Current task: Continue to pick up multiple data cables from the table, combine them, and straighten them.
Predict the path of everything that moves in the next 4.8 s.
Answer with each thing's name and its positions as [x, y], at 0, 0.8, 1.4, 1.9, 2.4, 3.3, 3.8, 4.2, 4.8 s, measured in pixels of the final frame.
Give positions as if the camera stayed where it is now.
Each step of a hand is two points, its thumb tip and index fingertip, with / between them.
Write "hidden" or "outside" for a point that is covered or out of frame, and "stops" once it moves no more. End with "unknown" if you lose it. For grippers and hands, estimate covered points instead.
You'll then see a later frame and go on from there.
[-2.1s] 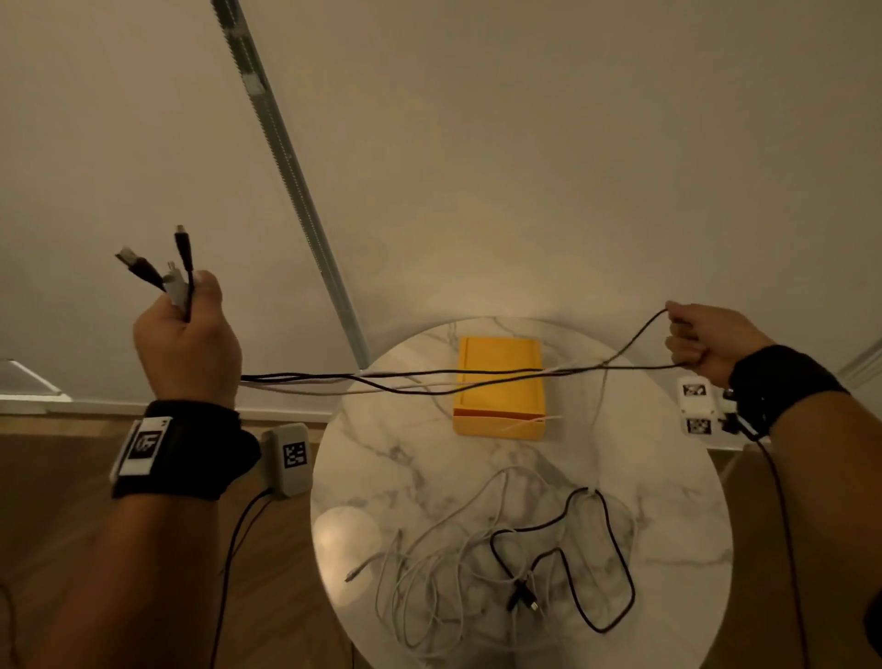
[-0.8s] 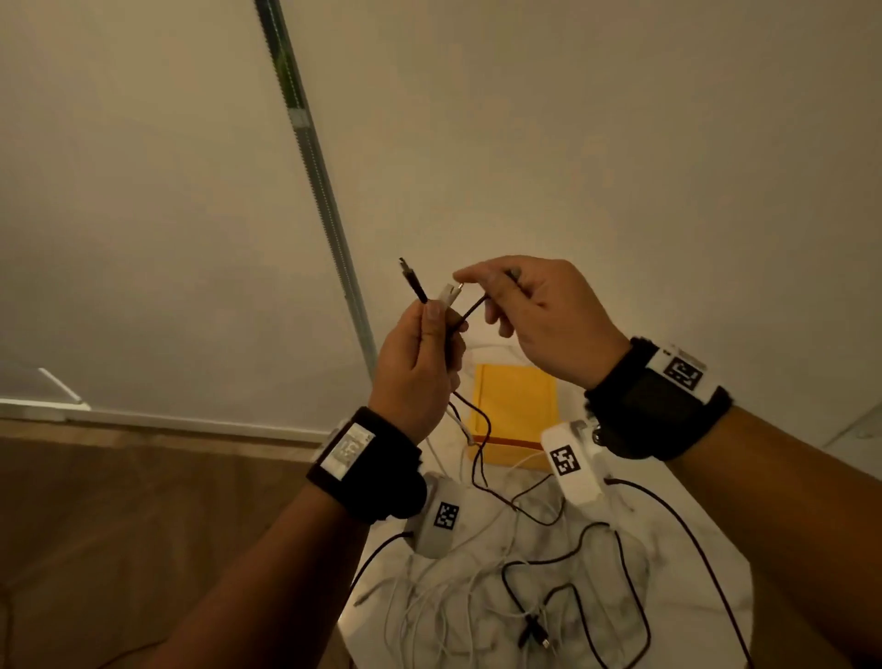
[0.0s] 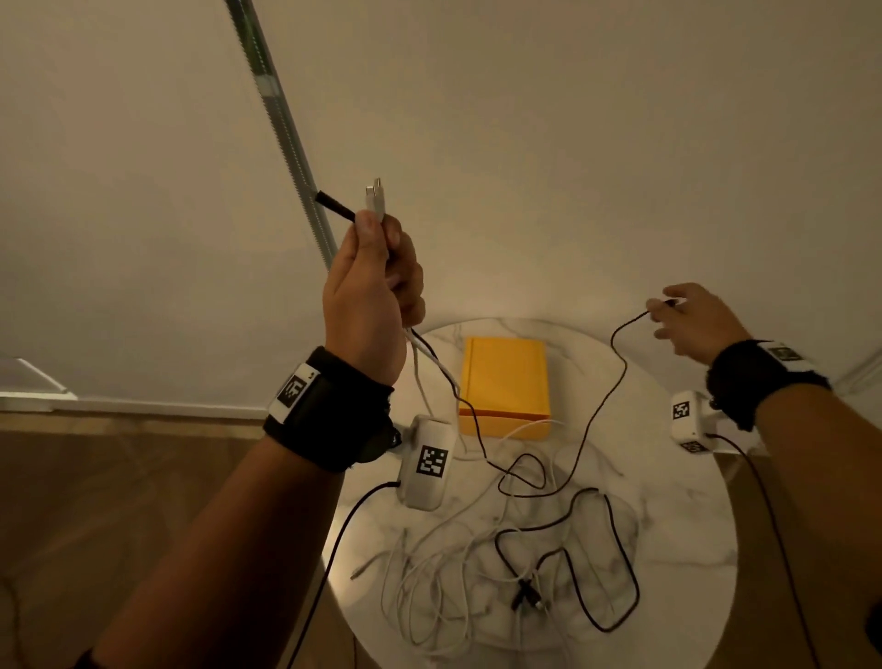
bunch of black and white data cables: [438, 370] [443, 333] [494, 386] [423, 341] [425, 334] [413, 347] [439, 420] [431, 449] [475, 362]
thick black cable: [572, 552] [572, 552] [572, 552] [572, 552] [572, 552] [572, 552] [577, 523] [545, 554] [512, 485]
left hand: [370, 217]/[401, 251] [301, 178]/[324, 199] [490, 350]/[477, 353] [379, 321]/[371, 326] [370, 318]/[363, 320] [361, 323]/[355, 329] [425, 358]/[415, 366] [409, 344]/[408, 375] [491, 312]/[536, 328]
right hand: [642, 300]/[655, 299] [611, 362]/[645, 380] [529, 353]/[556, 358] [574, 351]/[601, 349] [585, 359]/[596, 342] [654, 326]/[664, 336] [519, 590]/[502, 560] [510, 511]/[515, 522] [564, 322]/[562, 340]

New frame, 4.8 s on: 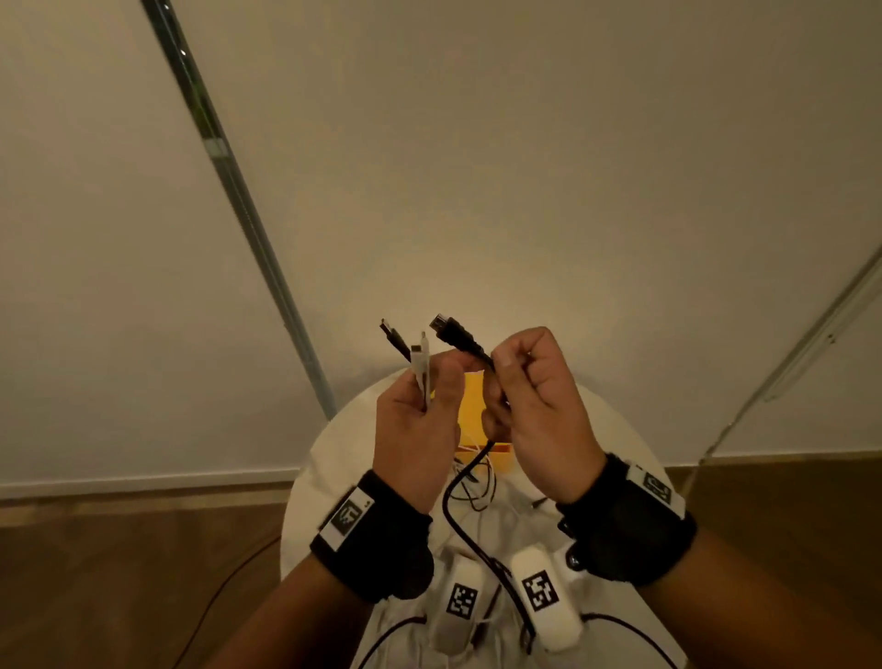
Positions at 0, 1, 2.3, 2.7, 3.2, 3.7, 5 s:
bunch of black and white data cables: [427, 393] [398, 399] [431, 387] [377, 378] [412, 433] [432, 447] [463, 417]
white data cable: hidden hidden hidden [555, 559] [555, 559] [555, 559] [554, 388]
left hand: [436, 348]/[479, 359] [291, 274]/[329, 308] [404, 362]/[380, 374] [328, 370]/[304, 388] [390, 423]/[380, 440] [409, 431]/[410, 451] [499, 352]/[491, 363]
right hand: [502, 352]/[502, 368] [539, 415]/[574, 432] [522, 366]/[552, 377] [568, 341]/[598, 359] [564, 407]/[576, 383] [599, 583]/[583, 564] [572, 293]/[568, 280]

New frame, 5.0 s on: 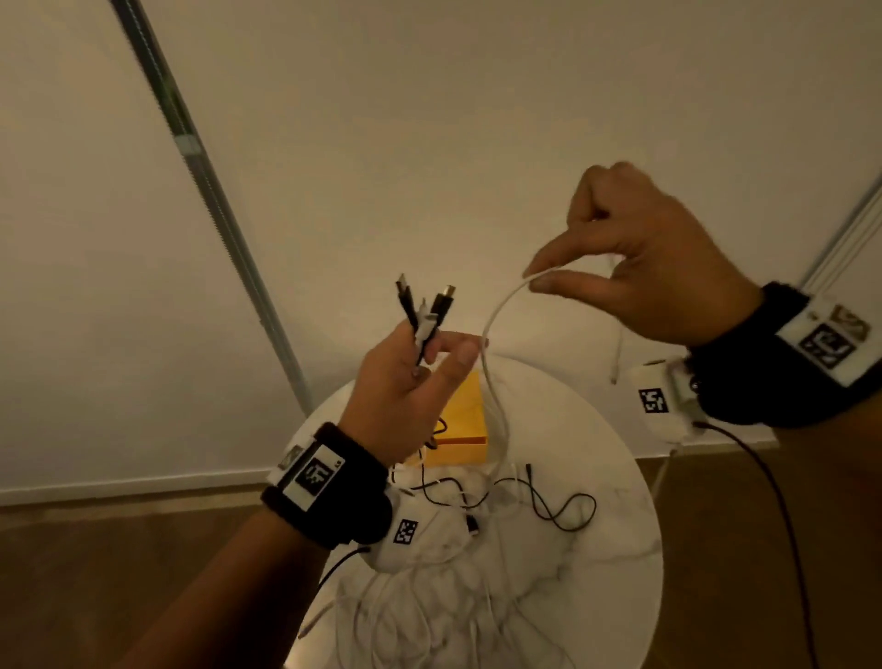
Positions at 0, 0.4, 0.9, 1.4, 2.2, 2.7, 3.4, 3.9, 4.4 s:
bunch of black and white data cables: [430, 400] [466, 395] [425, 460] [397, 417] [386, 382] [449, 363] [381, 347] [369, 365] [383, 429]
white data cable: [493, 352] [474, 333] [513, 463] [394, 401] hidden hidden hidden hidden hidden
left hand: [463, 336]/[458, 349] [495, 390]/[488, 416] [381, 333]/[430, 381] [349, 301]/[383, 303] [321, 263]/[334, 326] [464, 376]/[427, 354] [321, 321]/[346, 351] [337, 344]/[352, 386] [372, 394]/[377, 428]
right hand: [529, 279]/[527, 266] [494, 303]/[488, 314] [458, 305]/[453, 291] [429, 427]/[426, 418] [405, 401]/[440, 404] [488, 349]/[510, 352] [554, 361]/[570, 369] [543, 377]/[565, 376] [508, 598]/[520, 577]

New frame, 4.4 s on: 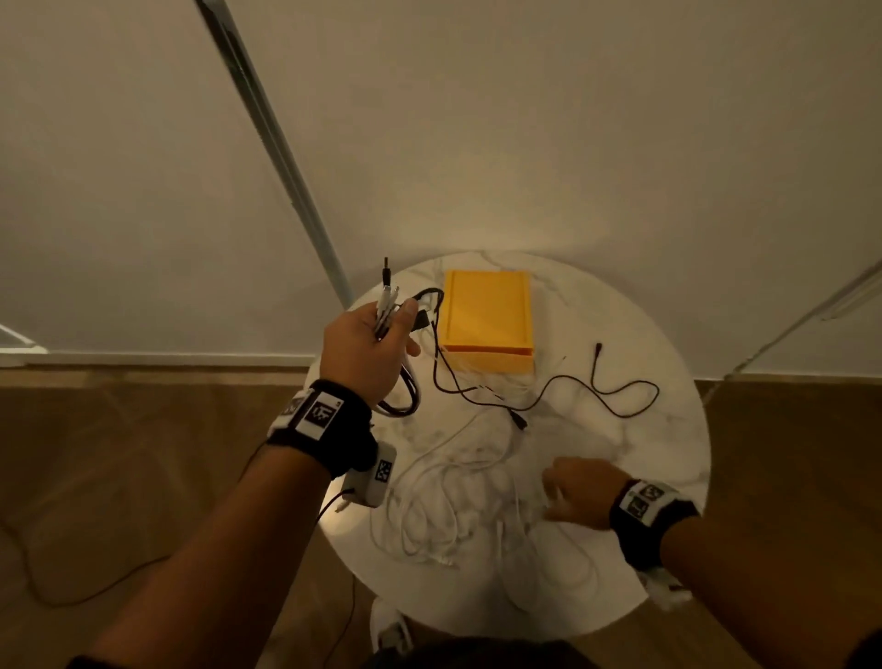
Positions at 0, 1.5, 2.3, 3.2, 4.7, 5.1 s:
bunch of black and white data cables: [420, 338] [466, 271] [434, 223] [488, 290] [442, 291] [437, 242]
white data cable: [441, 503] [506, 334] hidden hidden hidden hidden
left hand: [409, 297]/[413, 336] [459, 178]/[521, 228] outside/[318, 73] [488, 208]/[467, 265] [422, 238]/[431, 277] [405, 173]/[424, 215]
right hand: [539, 511]/[553, 493] [485, 202]/[494, 211] [495, 271]/[537, 291] [510, 233]/[543, 247] [526, 434]/[555, 453] [518, 465]/[525, 482]

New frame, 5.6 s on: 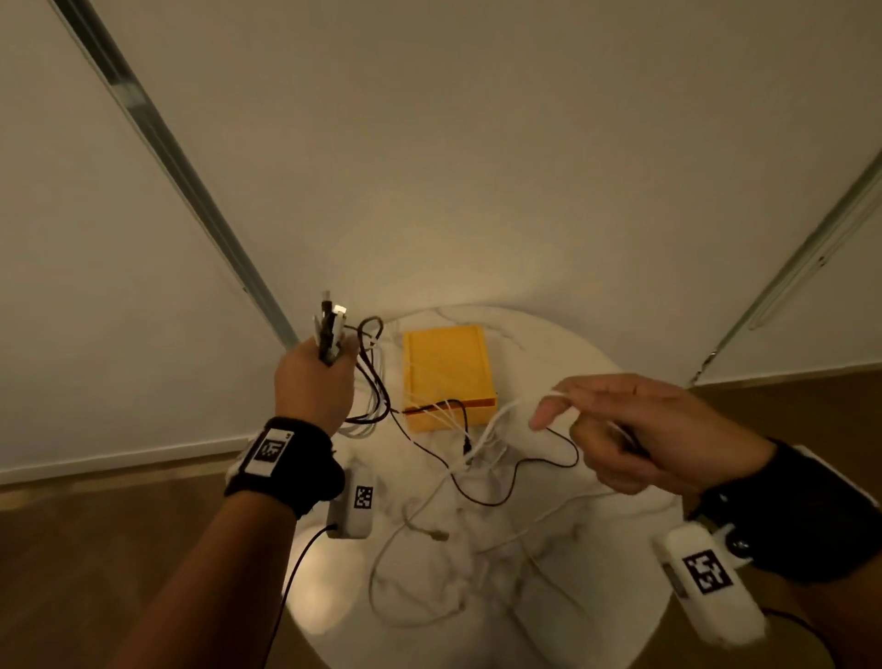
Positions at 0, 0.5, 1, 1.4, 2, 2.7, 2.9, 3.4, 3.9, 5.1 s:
bunch of black and white data cables: [365, 379] [405, 441] [367, 455] [354, 425] [367, 417] [373, 379] [385, 378] [443, 391] [400, 365] [390, 432]
white data cable: [496, 421] [409, 300] [413, 458] [432, 427] hidden hidden hidden hidden hidden hidden
left hand: [351, 335]/[345, 372] [339, 335]/[407, 380] [208, 371]/[316, 424] [312, 311]/[288, 362] [299, 305]/[309, 380] [181, 235]/[186, 334] [214, 249]/[243, 348] [464, 380]/[441, 411] [337, 324]/[340, 362] [385, 419]/[395, 449]
right hand: [566, 390]/[532, 425] [430, 406]/[400, 424] [480, 485]/[518, 537] [525, 464]/[564, 504] [467, 467]/[472, 367] [492, 356]/[526, 363] [529, 338]/[558, 346] [470, 349]/[475, 352] [500, 341]/[523, 351] [459, 616]/[449, 591]

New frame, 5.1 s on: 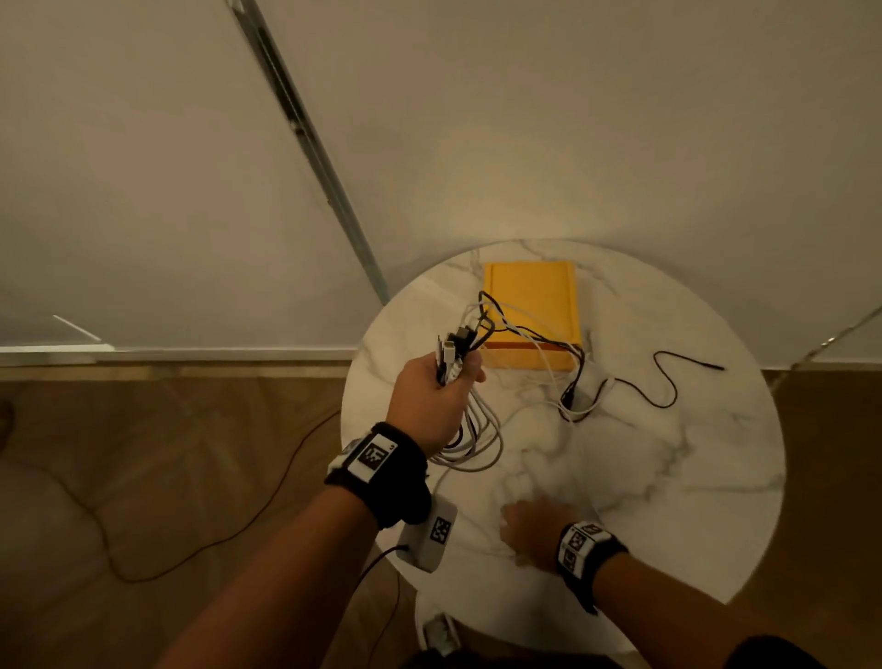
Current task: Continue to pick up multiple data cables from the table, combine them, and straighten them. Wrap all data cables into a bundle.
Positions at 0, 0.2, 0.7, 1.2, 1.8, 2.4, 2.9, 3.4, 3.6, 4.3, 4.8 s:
bunch of black and white data cables: [475, 366] [470, 364] [479, 337] [500, 312] [503, 360] [559, 326] [486, 258] [487, 274] [528, 391] [525, 364] [595, 356]
white data cable: [510, 503] [498, 502] [556, 329] [626, 390] hidden hidden hidden hidden hidden hidden hidden
left hand: [472, 351]/[479, 383] [466, 356]/[469, 387] [457, 237]/[504, 285] [491, 178]/[537, 246] [437, 129]/[443, 271] [614, 374]/[547, 301] [444, 244]/[453, 283] [478, 261]/[491, 300] [562, 357]/[527, 402] [518, 197]/[491, 310] [514, 251]/[415, 194]
right hand: [515, 548]/[508, 523] [503, 528]/[508, 520] [594, 250]/[607, 283] [527, 164]/[534, 193] [501, 367]/[556, 377] [590, 320]/[602, 323] [646, 314]/[686, 334] [589, 365]/[613, 322] [567, 404]/[573, 291] [536, 394]/[553, 437] [601, 344]/[647, 397]

